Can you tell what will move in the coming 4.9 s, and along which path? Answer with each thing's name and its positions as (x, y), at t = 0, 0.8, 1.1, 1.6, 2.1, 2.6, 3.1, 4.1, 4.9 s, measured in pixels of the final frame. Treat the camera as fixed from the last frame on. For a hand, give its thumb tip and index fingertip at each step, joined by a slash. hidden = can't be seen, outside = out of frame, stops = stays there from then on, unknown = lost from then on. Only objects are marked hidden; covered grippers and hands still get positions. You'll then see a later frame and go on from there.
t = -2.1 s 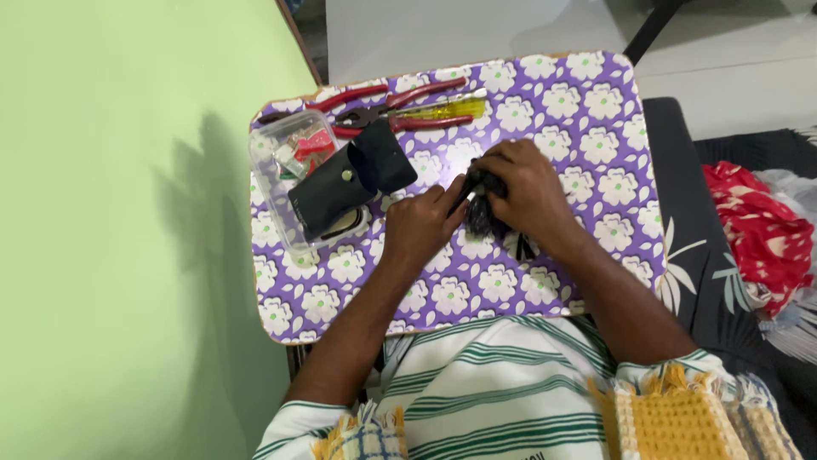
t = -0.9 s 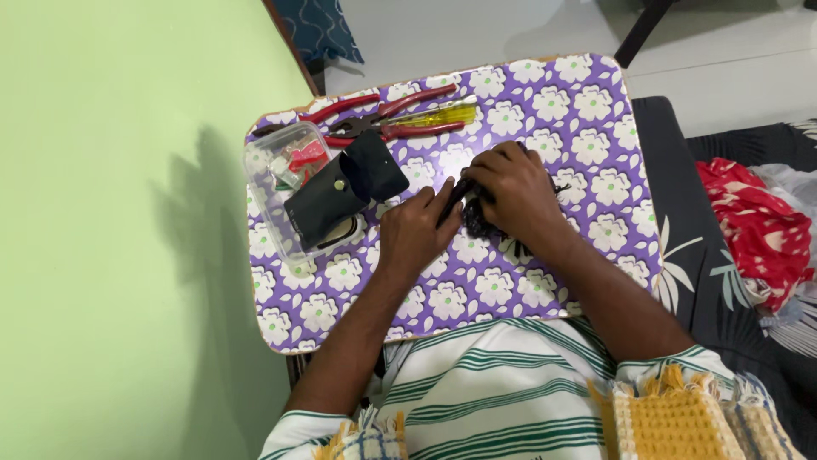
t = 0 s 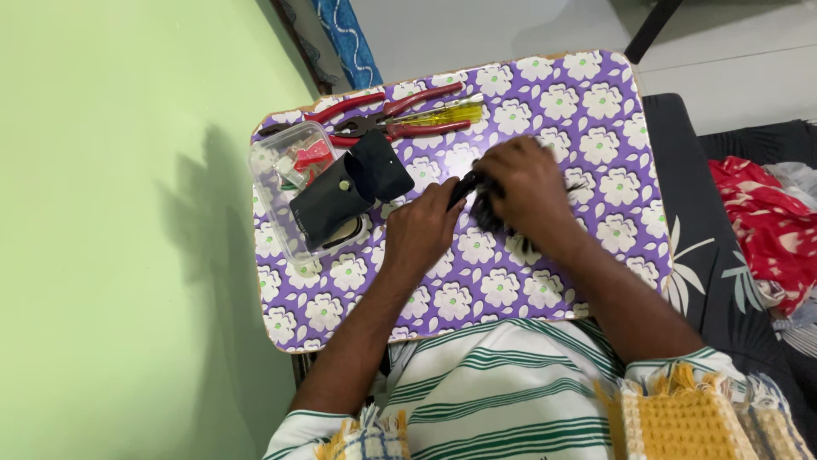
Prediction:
black fringed cloth: (497, 202) (505, 196) (504, 195) (491, 206) (501, 195) (496, 200) (495, 195) (493, 180) (485, 198)
left hand: (464, 204)/(454, 180) (464, 206)/(452, 187) (463, 205)/(453, 180) (464, 204)/(457, 179) (463, 206)/(449, 189) (463, 207)/(446, 194) (463, 208)/(446, 195) (460, 197)/(443, 194) (456, 201)/(447, 177)
right hand: (492, 189)/(481, 168) (502, 177)/(487, 156) (497, 176)/(486, 156) (487, 194)/(478, 170) (494, 174)/(486, 156) (494, 183)/(485, 161) (491, 180)/(477, 161) (483, 157)/(476, 142) (485, 185)/(474, 164)

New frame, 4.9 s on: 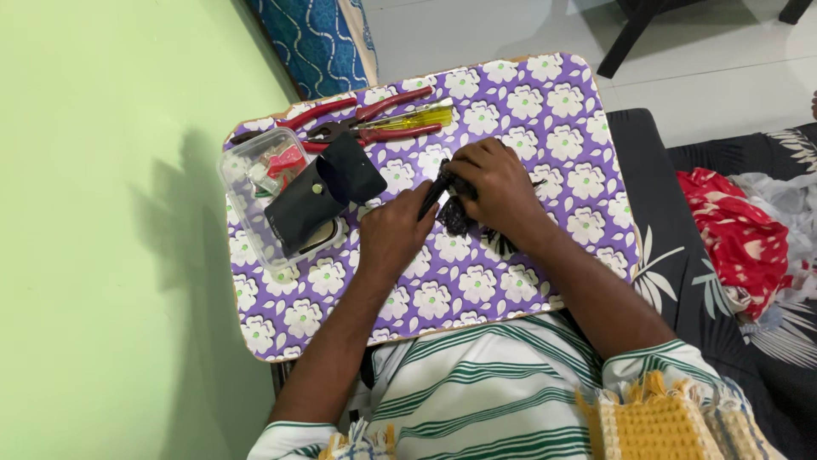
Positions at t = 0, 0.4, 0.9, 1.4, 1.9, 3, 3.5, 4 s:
right hand: (465, 191)/(454, 170) (461, 186)/(450, 173) (468, 174)/(458, 153) (465, 183)/(450, 167) (460, 194)/(450, 177) (460, 198)/(452, 179) (478, 186)/(467, 167) (466, 198)/(449, 174)

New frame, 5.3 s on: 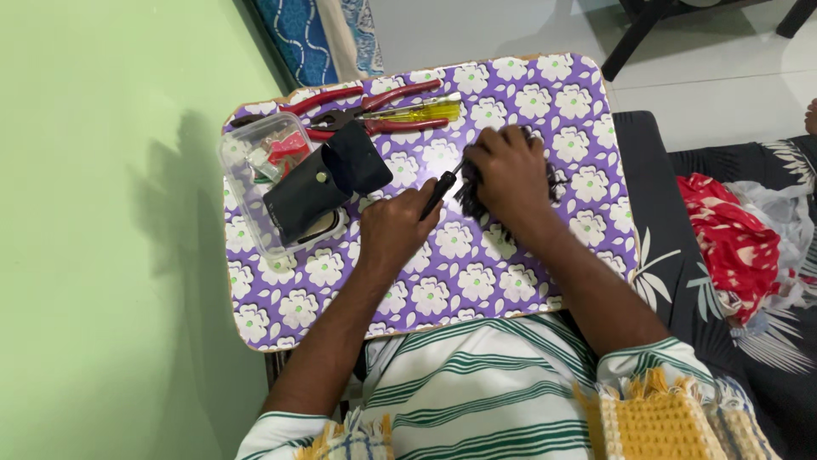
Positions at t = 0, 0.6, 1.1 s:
black fringed cloth: (481, 189) (467, 204) (485, 194)
right hand: (481, 168)/(469, 154) (465, 196)/(451, 174) (484, 174)/(469, 158)

